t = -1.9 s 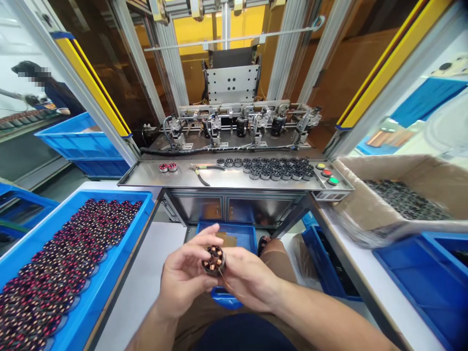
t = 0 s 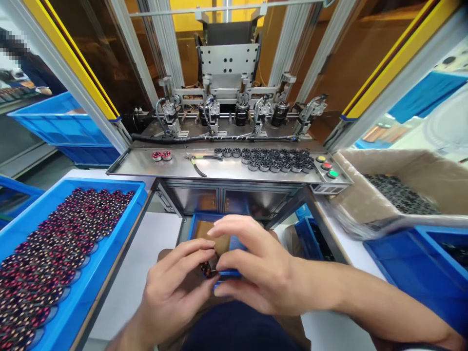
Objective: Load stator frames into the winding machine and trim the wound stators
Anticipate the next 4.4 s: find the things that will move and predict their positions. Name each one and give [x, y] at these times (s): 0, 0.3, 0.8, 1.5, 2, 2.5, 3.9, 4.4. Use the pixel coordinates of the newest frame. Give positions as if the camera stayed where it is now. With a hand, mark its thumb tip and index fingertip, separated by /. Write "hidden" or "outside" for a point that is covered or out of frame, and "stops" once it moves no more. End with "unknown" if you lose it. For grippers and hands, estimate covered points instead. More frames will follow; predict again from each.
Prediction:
copper-wound stator: [208, 268] [187, 274] [142, 268] [166, 250] [190, 247] [189, 248] [195, 258] [196, 257]
green-and-black wire cutters: [197, 162] [197, 162] [192, 163] [217, 244] [225, 273] [224, 272] [222, 274] [234, 256]
left hand: [207, 275]/[212, 255] [188, 284]/[187, 263] [149, 275]/[138, 256] [173, 261]/[163, 240] [197, 256]/[189, 235] [195, 258]/[187, 237] [192, 268]/[194, 255] [194, 270]/[187, 251]
right hand: [222, 288]/[223, 267] [206, 269]/[202, 271] [190, 172]/[193, 161] [220, 265]/[209, 242] [232, 301]/[212, 257] [232, 289]/[210, 257] [231, 293]/[206, 252] [238, 274]/[221, 242]

